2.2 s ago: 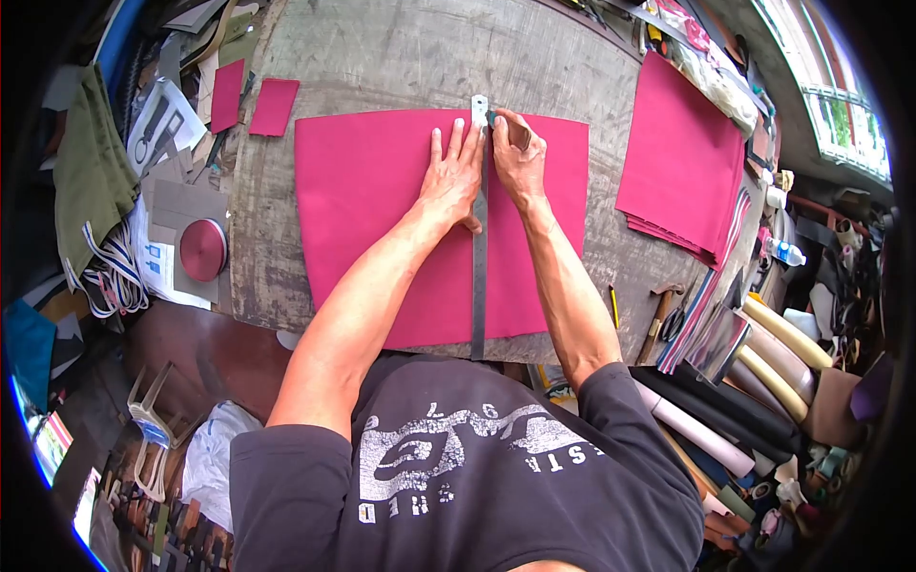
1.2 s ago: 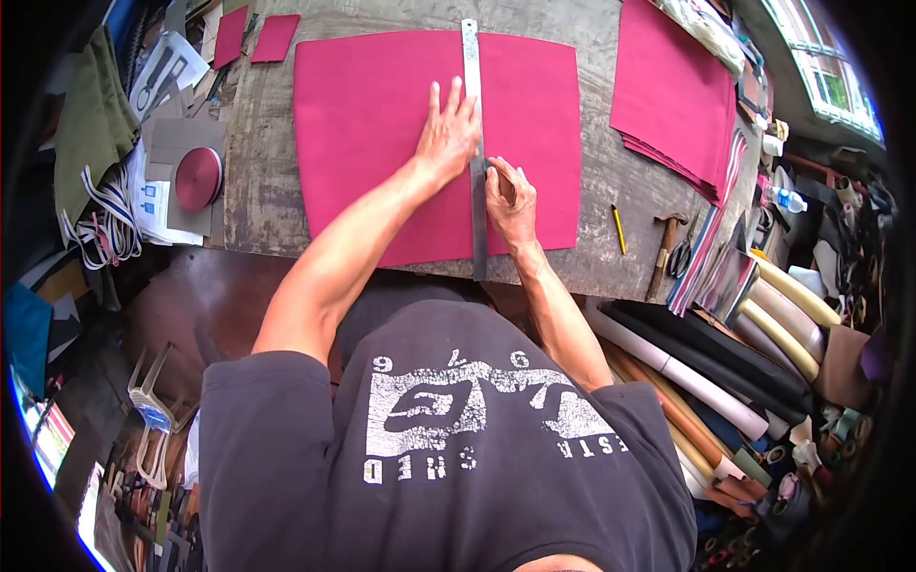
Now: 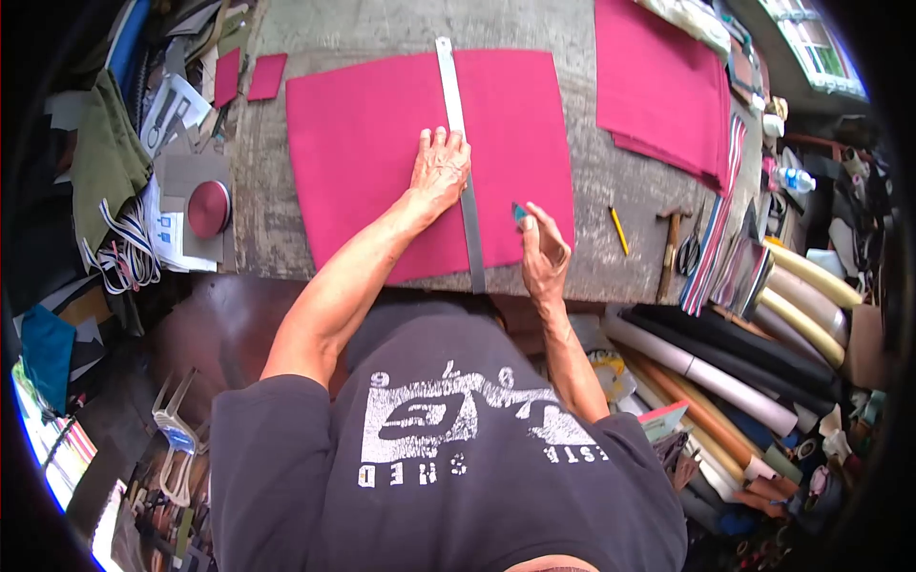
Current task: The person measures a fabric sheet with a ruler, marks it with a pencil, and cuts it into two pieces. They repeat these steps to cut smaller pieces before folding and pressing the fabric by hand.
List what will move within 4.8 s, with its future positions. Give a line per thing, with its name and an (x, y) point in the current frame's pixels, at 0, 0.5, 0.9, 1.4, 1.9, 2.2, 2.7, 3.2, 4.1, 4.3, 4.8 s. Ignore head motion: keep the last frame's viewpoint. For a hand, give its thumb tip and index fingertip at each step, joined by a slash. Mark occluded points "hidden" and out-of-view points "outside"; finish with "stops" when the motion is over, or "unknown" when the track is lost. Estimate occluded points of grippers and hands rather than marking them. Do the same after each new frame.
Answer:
steel ruler: (464, 164) (451, 138) (445, 132) (442, 124) (450, 133) (456, 151) (462, 170) (467, 172) (450, 123) (449, 118) (448, 114)
brown-handled cutting knife: (527, 222) (478, 52) (471, 50) (468, 47) (475, 96) (487, 199) (490, 197) (500, 302) (478, 54) stops
left hand: (460, 198)/(461, 135) (457, 152)/(446, 70) (453, 153)/(445, 69) (454, 151)/(444, 71) (455, 152)/(448, 73) (459, 153)/(450, 80) (464, 212)/(461, 141) (467, 217)/(462, 147) (460, 165)/(447, 85) (460, 165)/(448, 85) unknown
right hand: (526, 222)/(525, 209) (464, 45)/(463, 45) (458, 43)/(457, 42) (455, 38)/(456, 39) (463, 88)/(462, 87) (477, 191)/(479, 180) (478, 194)/(480, 186) (491, 289)/(493, 275) (463, 45)/(462, 44) stops

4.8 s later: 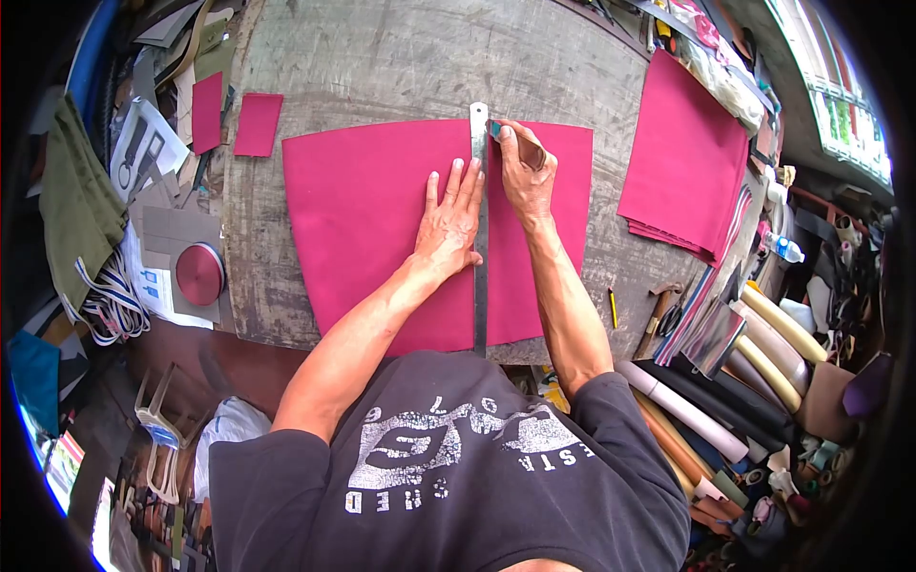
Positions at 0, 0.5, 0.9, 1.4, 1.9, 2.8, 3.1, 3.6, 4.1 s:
steel ruler: (483, 236) (483, 233) (477, 242) (491, 280) (481, 229) (637, 258) (642, 250) (642, 287) (642, 287)
brown-handled cutting knife: (520, 143) (515, 148) (505, 321) (505, 383) (481, 316) hidden hidden (534, 297) (483, 310)
large pink fabric sheet: (381, 229) (381, 229) (381, 229) (381, 229) (385, 229) (350, 219) (348, 223) (348, 244) (348, 242)
right hand: (505, 131)/(501, 123) (499, 136)/(498, 131) (497, 314)/(501, 306) (504, 377)/(508, 371) (479, 314)/(496, 308) (622, 327)/(626, 326) (633, 314)/(636, 312) (529, 292)/(518, 278) (475, 310)/(475, 297)

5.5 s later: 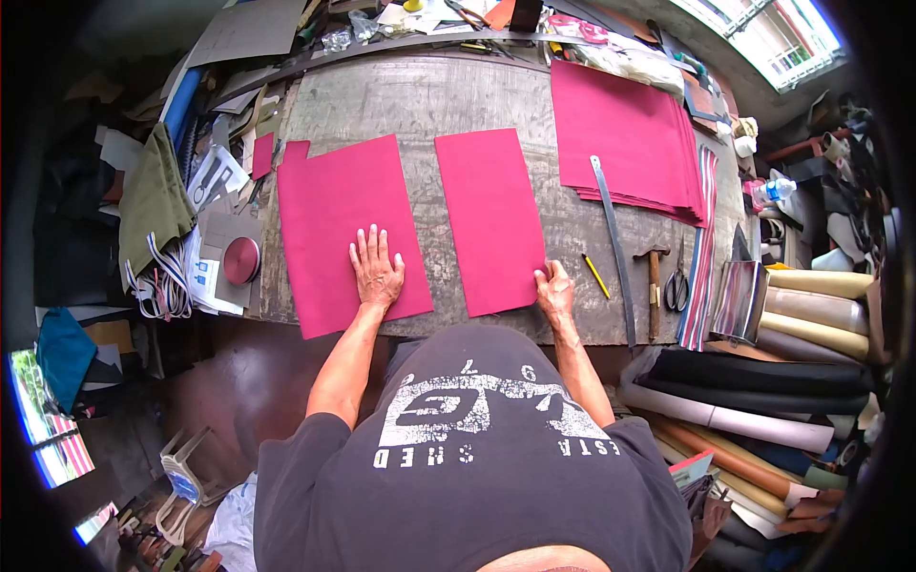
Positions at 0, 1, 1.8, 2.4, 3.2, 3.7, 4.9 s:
brown-handled cutting knife: (548, 272) (499, 304) (432, 290) (562, 259) (550, 283) (536, 286) (632, 313)
large pink fabric sheet: (351, 229) (352, 237) (345, 238) (466, 221) (484, 211) (491, 208) (494, 206)
narrow pink fabric panel: (492, 219) (636, 249) stops
right hand: (537, 272)/(545, 274) (491, 307)/(496, 300) (411, 277)/(416, 290) (546, 254)/(547, 249) (548, 294)/(557, 266) (537, 290)/(550, 264) (630, 308)/(636, 306)

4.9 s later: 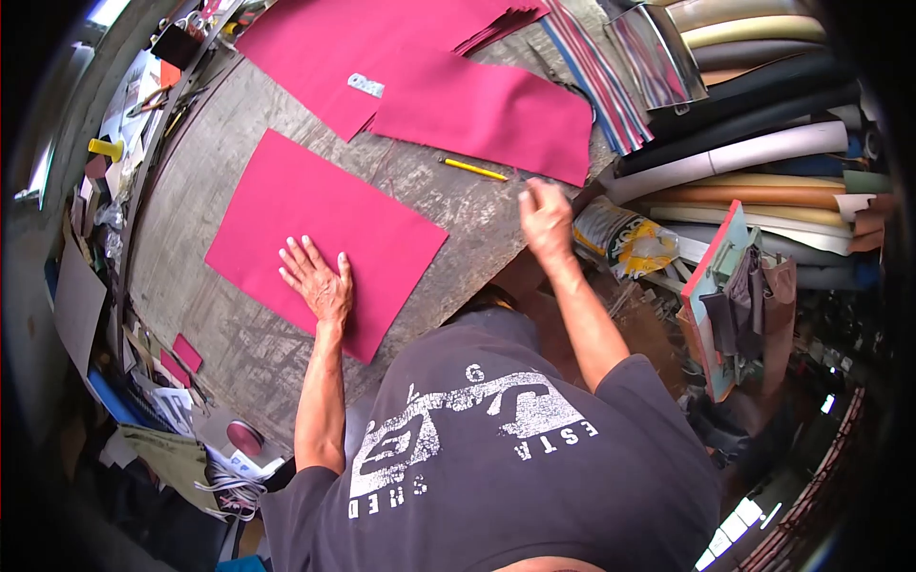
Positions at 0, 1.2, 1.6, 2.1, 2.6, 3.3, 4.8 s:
brown-handled cutting knife: (532, 196) (605, 137) (603, 138) (630, 122) (480, 242) (420, 205) hidden
narrow pink fabric panel: (487, 114) (518, 101) (518, 98) (506, 97) (345, 233) (294, 272) (166, 509)
left hand: (342, 256)/(302, 236) (413, 97)/(404, 88) (413, 91)/(406, 89) (392, 83)/(385, 82) (266, 253)/(253, 256) (231, 328)/(225, 322) (195, 495)/(193, 494)
right hand: (525, 195)/(530, 184) (597, 135)/(607, 135) (602, 141)/(607, 139) (618, 115)/(626, 108) (463, 257)/(459, 248) (404, 213)/(403, 205) (137, 528)/(133, 517)

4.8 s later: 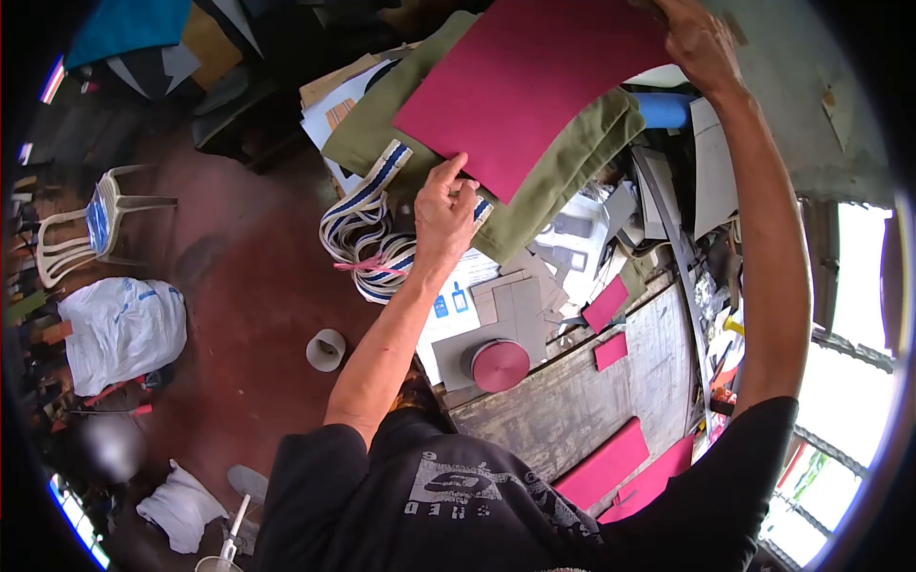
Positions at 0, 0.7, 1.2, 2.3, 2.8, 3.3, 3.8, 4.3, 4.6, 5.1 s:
narrow pink fabric panel: (522, 79) (530, 75) (671, 219) (592, 482) (592, 476) (590, 477) stops
left hand: (472, 183)/(463, 156) (471, 178)/(462, 152) (561, 226)/(560, 209) (649, 451)/(648, 449) (646, 449)/(647, 447) (645, 449)/(647, 447) (634, 461)/(647, 453) (630, 464)/(647, 456) (629, 465)/(646, 457) (625, 475)/(643, 464)
right hand: (688, 32)/outside (679, 28)/outside (821, 280)/(833, 240) (559, 528)/(561, 527) (559, 521)/(559, 519) (558, 521)/(558, 520) (562, 526)/(564, 526) (559, 524)/(559, 523) (558, 525)/(563, 527) (564, 522)/(578, 524)

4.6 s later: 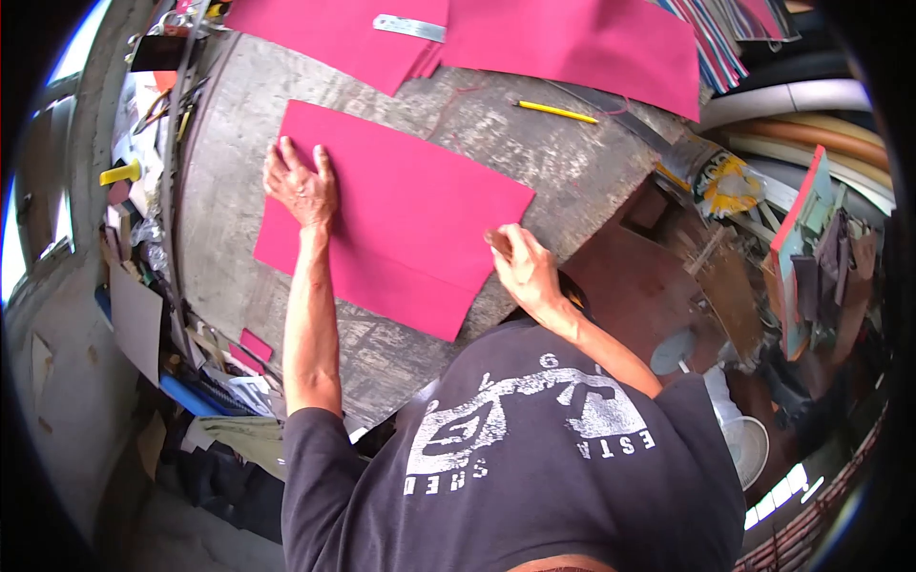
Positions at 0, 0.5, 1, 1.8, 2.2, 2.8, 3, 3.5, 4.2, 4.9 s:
steel ruler: (411, 29) (411, 29) (411, 29) (494, 90) (359, 234) (379, 230) (377, 227) (384, 223) (374, 242) (391, 224)
brown-handled cutting knife: (499, 243) (491, 238) (586, 191) (682, 220) (577, 280) (488, 325) (490, 326) (492, 322) (490, 320) (260, 212)
narrow pink fabric panel: (408, 197) (401, 198) (390, 188) stops
left hand: (321, 148)/(284, 138) (342, 139)/(300, 121) (356, 152)/(312, 134) (328, 217)/(295, 211) (298, 244)/(269, 237) (303, 239)/(277, 229) (302, 238)/(276, 227) (337, 239)/(276, 223) unknown
right hand: (499, 252)/(504, 235) (486, 241)/(492, 197) (577, 186)/(590, 162) (655, 246)/(654, 219) (449, 321)/(449, 303) (482, 325)/(477, 312) (483, 324)/(476, 312) (484, 322)/(481, 310) (491, 323)/(479, 309) (249, 223)/(247, 213)

